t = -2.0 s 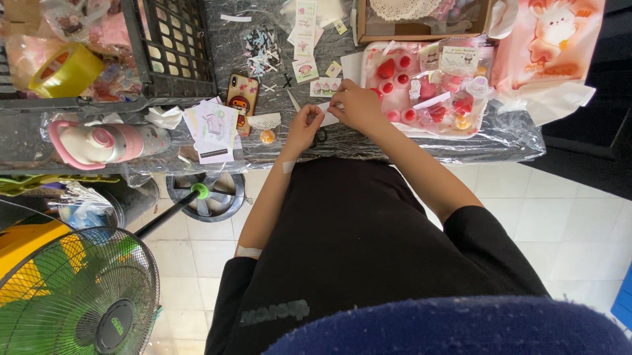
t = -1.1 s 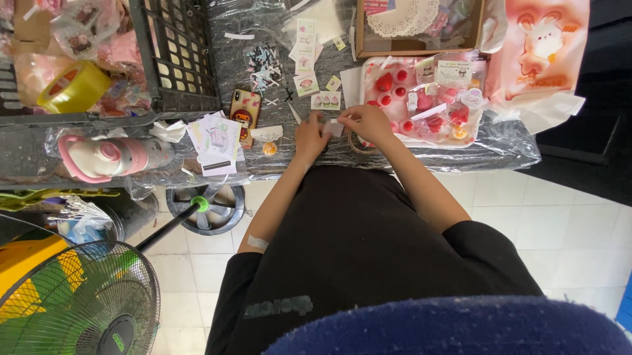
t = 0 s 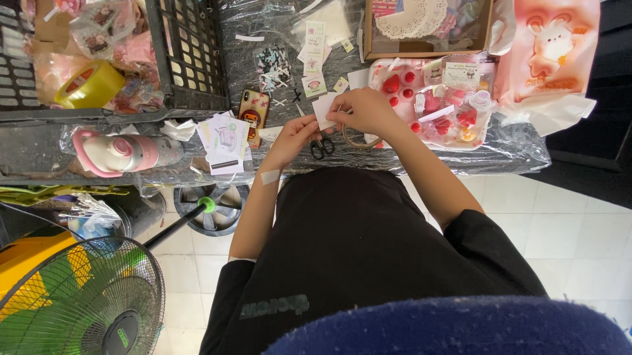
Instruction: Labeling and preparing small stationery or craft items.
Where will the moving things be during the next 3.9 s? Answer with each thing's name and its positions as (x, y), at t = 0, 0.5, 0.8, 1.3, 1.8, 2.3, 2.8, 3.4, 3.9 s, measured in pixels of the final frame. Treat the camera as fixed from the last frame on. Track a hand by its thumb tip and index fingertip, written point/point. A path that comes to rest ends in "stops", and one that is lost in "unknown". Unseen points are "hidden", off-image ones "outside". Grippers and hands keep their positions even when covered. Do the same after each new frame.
thin roll of double-sided tape: (360, 132) (359, 132) (357, 130) (356, 130) (356, 131) hidden hidden (354, 113) (353, 114)
left hand: (317, 124)/(330, 121) (315, 124)/(328, 118) (315, 124)/(327, 117) (316, 125)/(328, 117) (319, 123)/(328, 119) (317, 117)/(323, 115) (313, 117)/(321, 113) stops
right hand: (329, 118)/(333, 117) (326, 119)/(331, 117) (326, 118)/(331, 116) (326, 118)/(331, 114) (322, 120)/(332, 117) (323, 113)/(332, 111) (334, 113)/(343, 109) (335, 111)/(346, 105) (335, 113)/(340, 108)

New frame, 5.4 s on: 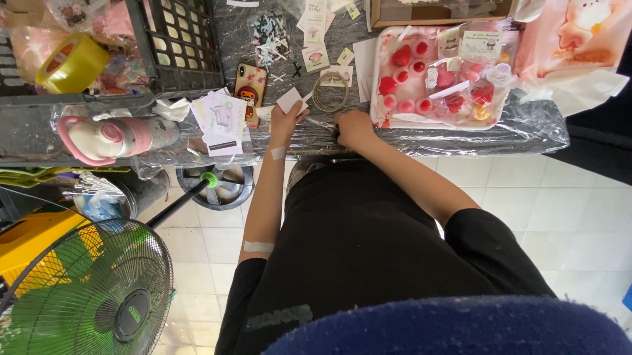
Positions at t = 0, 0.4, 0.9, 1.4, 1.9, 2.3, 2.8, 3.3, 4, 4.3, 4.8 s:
white card with pink illustration: (289, 101) (286, 101) (293, 107) (295, 111) (295, 112) (294, 113) (293, 113) (293, 113) (289, 116) (283, 118) (269, 70)
black-handled scissors: (330, 126) (345, 136) (329, 126) (329, 129) (328, 131) (327, 132) (326, 133) (325, 133) (338, 113) (336, 96) (321, 98)
left hand: (299, 102)/(298, 101) (296, 100)/(297, 99) (302, 107)/(302, 106) (304, 110)/(304, 108) (304, 111)/(304, 110) (304, 111)/(304, 109) (304, 113)/(304, 111) (304, 112)/(304, 112) (298, 116)/(299, 107) (293, 115)/(289, 102) (270, 71)/(269, 64)
right hand: (345, 128)/(341, 115) (347, 143)/(335, 132) (333, 136)/(328, 128) (331, 140)/(327, 132) (329, 142)/(327, 134) (328, 143)/(325, 135) (328, 144)/(325, 137) (326, 144)/(323, 138) (344, 128)/(341, 109) (346, 114)/(348, 101) (285, 65)/(286, 66)

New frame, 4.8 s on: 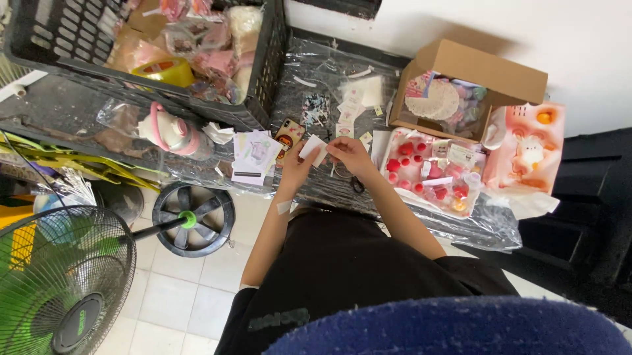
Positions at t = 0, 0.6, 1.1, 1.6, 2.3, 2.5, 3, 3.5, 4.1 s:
white card with pink illustration: (314, 150) (305, 124) (316, 115) (327, 126) (329, 128) (329, 130) (316, 137) (304, 163) (305, 168)
left hand: (316, 151)/(315, 146) (303, 134)/(306, 125) (311, 127)/(311, 118) (317, 136)/(321, 131) (317, 136)/(316, 133) (313, 136)/(314, 133) (311, 153)/(309, 144) (289, 167)/(286, 157) (292, 172)/(290, 165)
right hand: (328, 149)/(327, 150) (321, 118)/(320, 120) (331, 113)/(328, 112) (340, 130)/(337, 133) (334, 134)/(334, 136) (334, 137)/(330, 138) (330, 139)/(328, 137) (308, 165)/(310, 158) (307, 171)/(311, 162)

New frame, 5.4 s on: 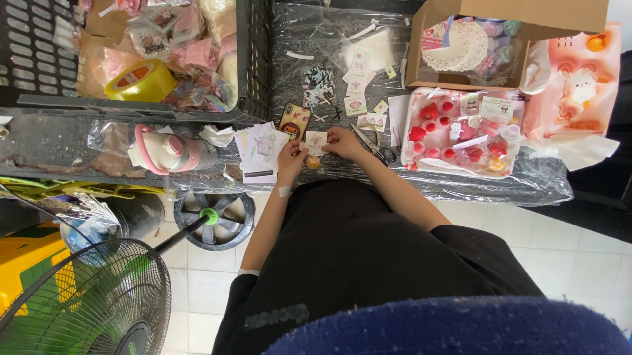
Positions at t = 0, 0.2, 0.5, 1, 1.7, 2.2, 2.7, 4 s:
white card with pink illustration: (316, 140) (317, 141) (316, 144) (322, 142) (329, 141) (329, 130) (337, 133) (330, 128)
small clear bag with orange charm and doily header: (313, 156) (313, 157) (312, 156) (311, 130) (320, 127) (323, 133) (330, 148) (329, 144)
left hand: (307, 148)/(303, 142) (307, 148)/(304, 142) (307, 149)/(305, 142) (306, 144)/(306, 140) (310, 136)/(298, 115) (314, 132)/(307, 118) (316, 139)/(320, 134) (320, 137)/(317, 130)
right hand: (323, 149)/(325, 137) (322, 150)/(323, 138) (321, 148)/(322, 144) (329, 139)/(334, 137) (342, 139)/(344, 141) (336, 130)/(339, 124) (340, 139)/(342, 127) (334, 134)/(337, 128)

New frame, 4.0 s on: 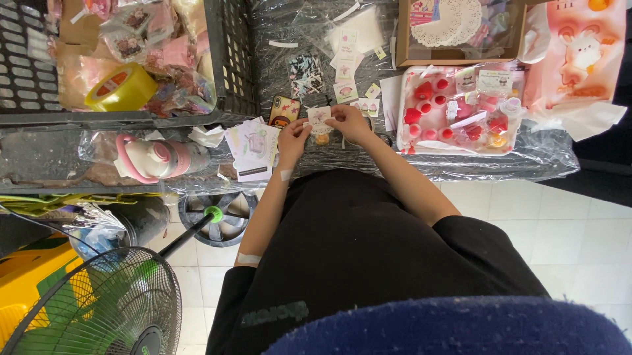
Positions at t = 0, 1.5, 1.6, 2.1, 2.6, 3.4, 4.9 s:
white card with pink illustration: (320, 116) (316, 109) (317, 109) (315, 107) (358, 94) (382, 66) (382, 66)
left hand: (311, 126)/(308, 119) (308, 118)/(306, 111) (308, 118)/(306, 111) (306, 117)/(304, 110) (309, 125)/(307, 121) (319, 132)/(316, 123) (312, 130)/(320, 128)
right hand: (325, 122)/(328, 116) (327, 115)/(330, 107) (327, 114)/(330, 107) (326, 113)/(329, 106) (359, 96)/(363, 92) (355, 103)/(355, 89) (378, 105)/(379, 99)

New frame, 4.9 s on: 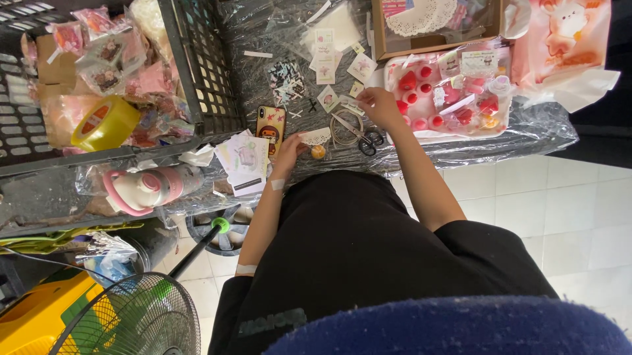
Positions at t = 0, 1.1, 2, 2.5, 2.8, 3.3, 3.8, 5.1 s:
small clear bag with orange charm and doily header: (317, 143) (309, 138) (283, 89) (278, 91) (274, 95) (273, 107) (295, 120) (319, 136)
label card with three pink cupcakes: (352, 105) (304, 122) (265, 71) (255, 74) (251, 82) (247, 96) (278, 108) (310, 120)
left hand: (299, 136)/(307, 133) (294, 127)/(300, 129) (264, 81)/(272, 78) (259, 83)/(268, 83) (255, 90)/(263, 87) (252, 104)/(261, 99) (278, 114)/(285, 112) (304, 129)/(309, 131)
right hand: (360, 104)/(361, 98) (315, 130)/(318, 120) (289, 69)/(288, 63) (282, 71)/(281, 63) (277, 75)/(277, 77) (275, 89)/(273, 89) (302, 103)/(300, 103) (328, 117)/(328, 118)

